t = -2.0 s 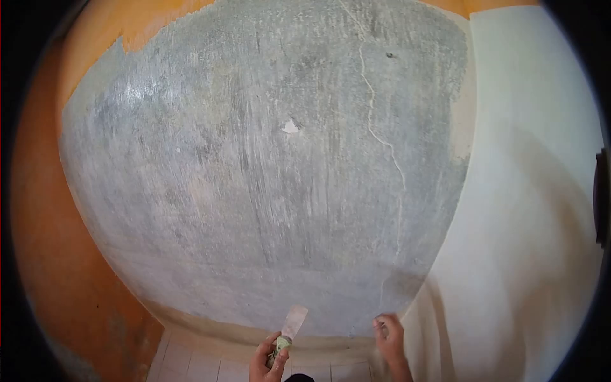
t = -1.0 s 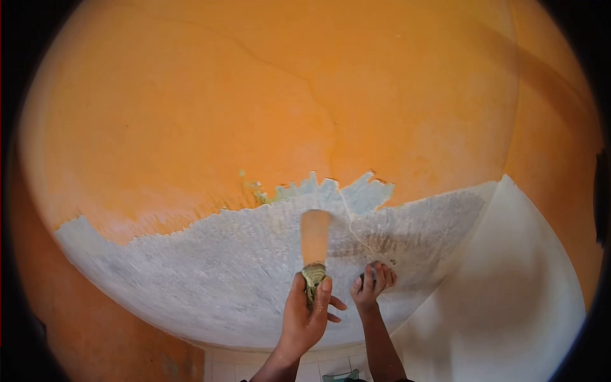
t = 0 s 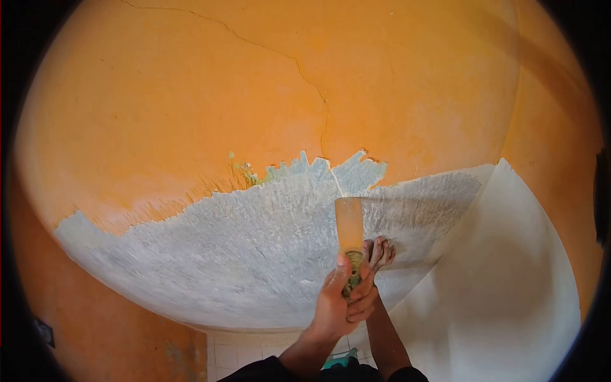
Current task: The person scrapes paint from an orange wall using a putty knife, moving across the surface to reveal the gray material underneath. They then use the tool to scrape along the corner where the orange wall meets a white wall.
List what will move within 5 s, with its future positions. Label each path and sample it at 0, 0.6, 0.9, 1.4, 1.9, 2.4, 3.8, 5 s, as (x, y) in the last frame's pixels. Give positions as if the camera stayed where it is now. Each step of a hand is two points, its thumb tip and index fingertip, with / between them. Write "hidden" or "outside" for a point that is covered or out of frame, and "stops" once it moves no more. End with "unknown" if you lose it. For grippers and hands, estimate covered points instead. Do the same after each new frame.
metal putty knife with green handle: (351, 246) (359, 225) (358, 235) (350, 242) (351, 245) (349, 243) (347, 234) (367, 233)
left hand: (332, 252)/(362, 272) (341, 237)/(372, 254) (342, 246)/(372, 261) (339, 253)/(367, 267) (336, 254)/(365, 270) (336, 249)/(366, 264) (330, 247)/(358, 263) (349, 242)/(378, 261)
right hand: (351, 251)/(362, 239) (350, 257)/(360, 245) (350, 263)/(361, 245) (357, 272)/(367, 251) (353, 280)/(370, 254) (355, 277)/(371, 254) stops

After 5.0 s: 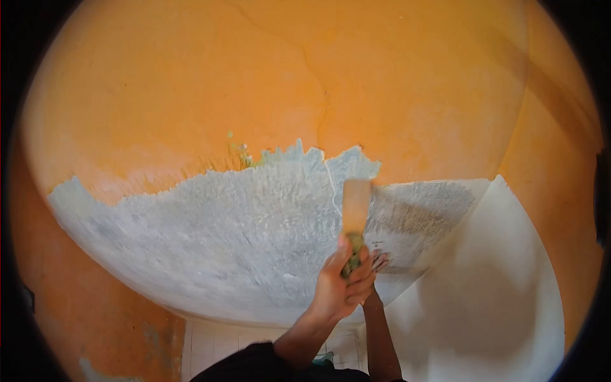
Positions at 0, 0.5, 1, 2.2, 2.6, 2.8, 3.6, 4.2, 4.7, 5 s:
metal putty knife with green handle: (354, 229) (347, 232) (343, 224) (333, 236) (335, 228) (336, 219) (340, 238) (344, 213) (325, 235) (328, 215)
left hand: (336, 237)/(362, 259) (338, 235)/(358, 256) (326, 226)/(344, 250) (317, 232)/(340, 254) (310, 236)/(339, 257) (314, 228)/(346, 249) (323, 233)/(350, 257) (319, 227)/(348, 251) (310, 235)/(337, 259) (310, 225)/(340, 252)

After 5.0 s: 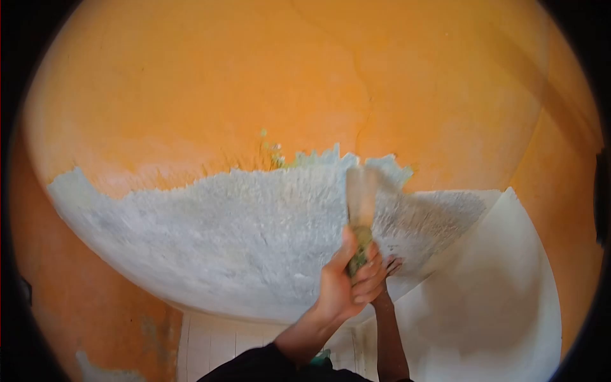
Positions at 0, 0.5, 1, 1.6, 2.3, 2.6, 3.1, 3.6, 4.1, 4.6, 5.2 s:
metal putty knife with green handle: (361, 222) (370, 218) (347, 224) (347, 232) (343, 245) (339, 242) (355, 237) (372, 233) (379, 225) (383, 235) (384, 239)
left hand: (343, 231)/(372, 259) (350, 224)/(379, 250) (318, 236)/(349, 260) (324, 229)/(354, 256) (325, 243)/(351, 267) (318, 242)/(345, 267) (335, 243)/(362, 266) (351, 239)/(379, 260) (359, 238)/(385, 259) (365, 241)/(388, 263) (370, 244)/(388, 248)
right hand: (359, 273)/(374, 256) (354, 278)/(372, 257) (352, 278)/(372, 259) (354, 274)/(375, 255) (354, 275)/(375, 257) (352, 277)/(373, 257) (351, 277)/(372, 258) (353, 279)/(369, 259) (355, 274)/(373, 254) (354, 272)/(373, 251) (378, 282)/(395, 256)

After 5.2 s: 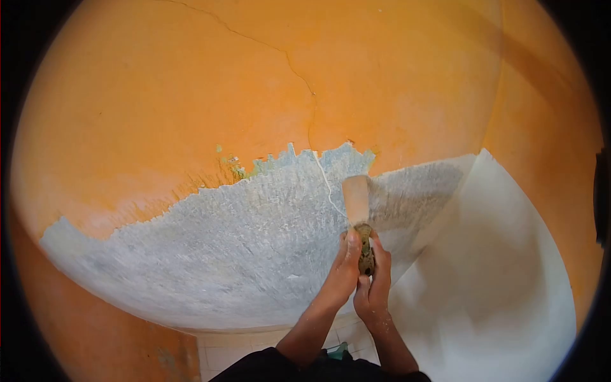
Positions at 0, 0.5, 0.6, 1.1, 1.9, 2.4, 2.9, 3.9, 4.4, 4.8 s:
metal putty knife with green handle: (361, 225) (371, 222) (369, 230) (371, 223) (366, 225) (359, 235) (361, 216) (347, 220) (344, 221) (339, 228)
left hand: (348, 233)/(368, 233) (213, 266)/(227, 264) (192, 261)/(202, 258) (203, 261)/(210, 256) (202, 260)/(210, 257) (205, 261)/(213, 258) (209, 262)/(216, 259) stops
right hand: (364, 269)/(376, 240) (365, 250)/(369, 228) (366, 259)/(370, 236) (369, 252)/(374, 226) (362, 255)/(364, 229) (356, 263)/(359, 238) (361, 249)/(366, 222) (341, 255)/(343, 227) (339, 254)/(344, 226) (334, 258)/(339, 230)

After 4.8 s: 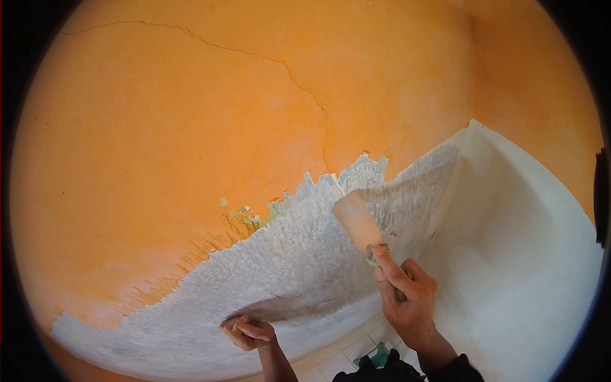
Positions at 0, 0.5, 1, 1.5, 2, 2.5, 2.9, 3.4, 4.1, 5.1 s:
metal putty knife with green handle: (375, 245) (397, 235) (408, 220) (412, 222) (412, 222) (412, 218) (410, 221) (409, 230) (405, 234) (406, 217)
right hand: (377, 276)/(379, 248) (400, 261)/(403, 239) (411, 247)/(414, 222) (415, 248)/(419, 222) (417, 248)/(419, 224) (417, 245)/(420, 220) (413, 248)/(416, 222) (413, 255)/(414, 229) (409, 262)/(411, 236) (408, 255)/(410, 226)

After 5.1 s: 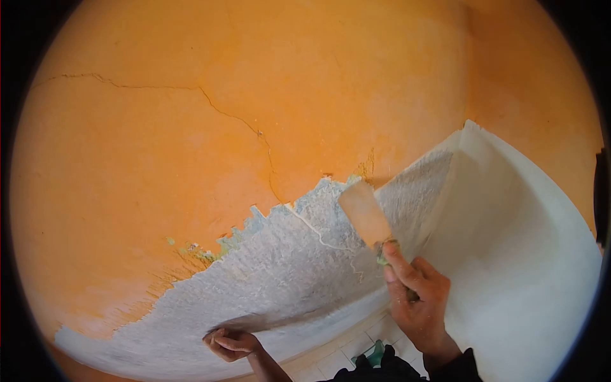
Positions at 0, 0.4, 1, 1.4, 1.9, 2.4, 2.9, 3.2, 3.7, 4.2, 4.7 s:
metal putty knife with green handle: (383, 241) (386, 245) (383, 249) (387, 236) (388, 248) (381, 251) (382, 248) (381, 242) (370, 249) (378, 245) (396, 249)
right hand: (384, 281)/(385, 254) (392, 276)/(392, 248) (389, 276)/(388, 249) (393, 273)/(394, 247) (398, 276)/(397, 249) (388, 277)/(388, 251) (388, 275)/(388, 247) (385, 281)/(382, 255) (374, 280)/(372, 251) (385, 276)/(385, 248) (400, 273)/(403, 248)

